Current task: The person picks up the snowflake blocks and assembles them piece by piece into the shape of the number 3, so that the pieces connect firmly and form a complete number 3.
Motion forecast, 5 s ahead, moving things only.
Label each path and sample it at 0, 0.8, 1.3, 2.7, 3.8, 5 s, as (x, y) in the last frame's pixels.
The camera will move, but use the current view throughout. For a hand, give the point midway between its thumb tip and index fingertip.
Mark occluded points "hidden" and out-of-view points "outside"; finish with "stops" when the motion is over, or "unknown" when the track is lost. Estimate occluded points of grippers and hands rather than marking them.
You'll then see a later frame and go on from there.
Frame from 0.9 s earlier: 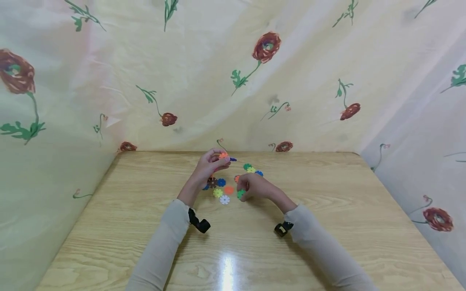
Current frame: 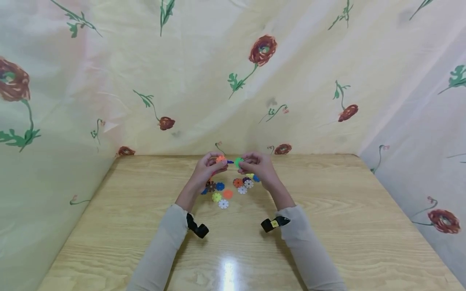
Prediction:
green snowflake block: (239, 162) (236, 164) (235, 164) (235, 162) (226, 158) (229, 163)
right hand: (247, 161) (245, 162) (244, 162) (245, 161) (234, 191) (230, 205)

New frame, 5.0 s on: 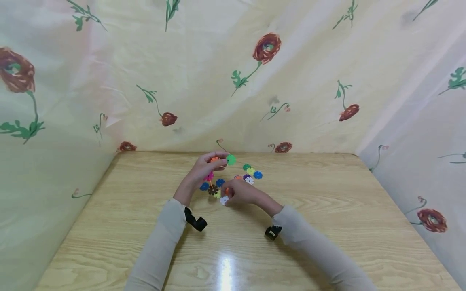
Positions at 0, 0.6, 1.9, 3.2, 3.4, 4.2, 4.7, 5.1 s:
multicolored snowflake block chain: (210, 176) (209, 176) (213, 179) (217, 189) stops
white snowflake block: (224, 200) (229, 199) (239, 162) stops
right hand: (231, 201) (236, 201) (249, 162) (245, 164) (244, 163) (245, 162) (247, 165) (251, 182)

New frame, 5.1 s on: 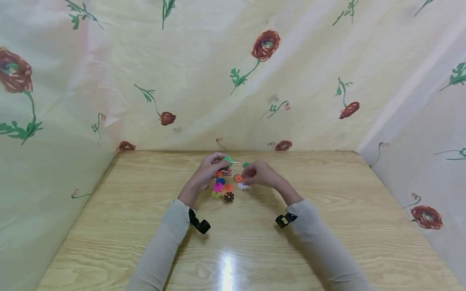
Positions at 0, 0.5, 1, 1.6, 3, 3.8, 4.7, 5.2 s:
white snowflake block: (242, 186) (242, 185) (245, 182) (242, 161) stops
right hand: (250, 181) (250, 187) (254, 180) (251, 159) stops

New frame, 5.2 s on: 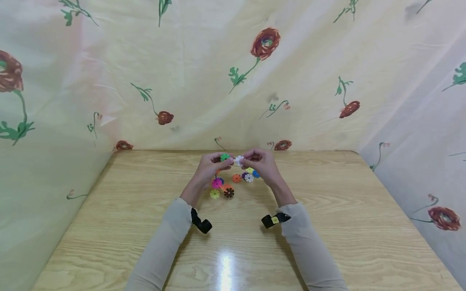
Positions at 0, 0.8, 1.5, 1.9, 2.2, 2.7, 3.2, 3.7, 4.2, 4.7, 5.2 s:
multicolored snowflake block chain: (217, 184) (225, 189) (223, 191) (220, 189) (220, 190) (220, 190) (219, 189) (219, 188) (218, 189) (218, 190) (222, 191)
green snowflake block: (225, 157) (228, 170) (223, 167) (221, 171) stops
white snowflake block: (239, 161) (239, 163) (237, 165) (236, 164) (234, 163) (233, 162) (230, 160) stops
white snowflake block: (249, 177) (249, 177) (249, 177) (249, 177) (249, 177) (248, 178) (249, 176) (245, 160) (241, 159) (239, 160) (236, 160)
right hand: (249, 159) (249, 161) (248, 162) (254, 164) (257, 174) (256, 179) (257, 176) (254, 157) (250, 156) (247, 158) (245, 160)

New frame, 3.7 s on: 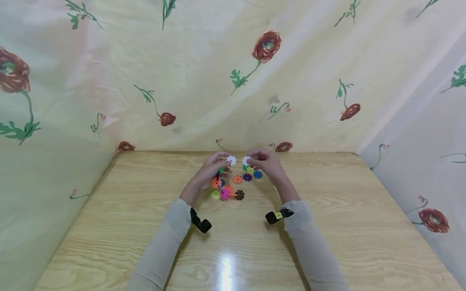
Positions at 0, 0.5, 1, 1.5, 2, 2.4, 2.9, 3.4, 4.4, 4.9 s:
white snowflake block: (246, 161) (243, 160) (240, 161) (238, 161) (237, 162) stops
right hand: (255, 158) (251, 158) (248, 160) (246, 161) (244, 162) (243, 161) (243, 162) (252, 167) (265, 175) (260, 169)

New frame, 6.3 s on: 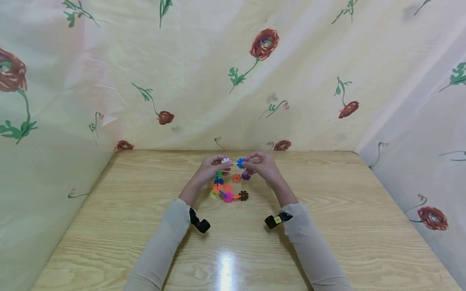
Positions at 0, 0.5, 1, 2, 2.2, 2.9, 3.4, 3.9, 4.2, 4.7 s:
purple snowflake block: (246, 176) (246, 176) (246, 176) (246, 176) (246, 176) (246, 176) (247, 176) (244, 161) stops
right hand: (251, 162) (250, 161) (249, 162) (249, 159) (249, 163) (252, 175) (255, 177) (252, 161) stops

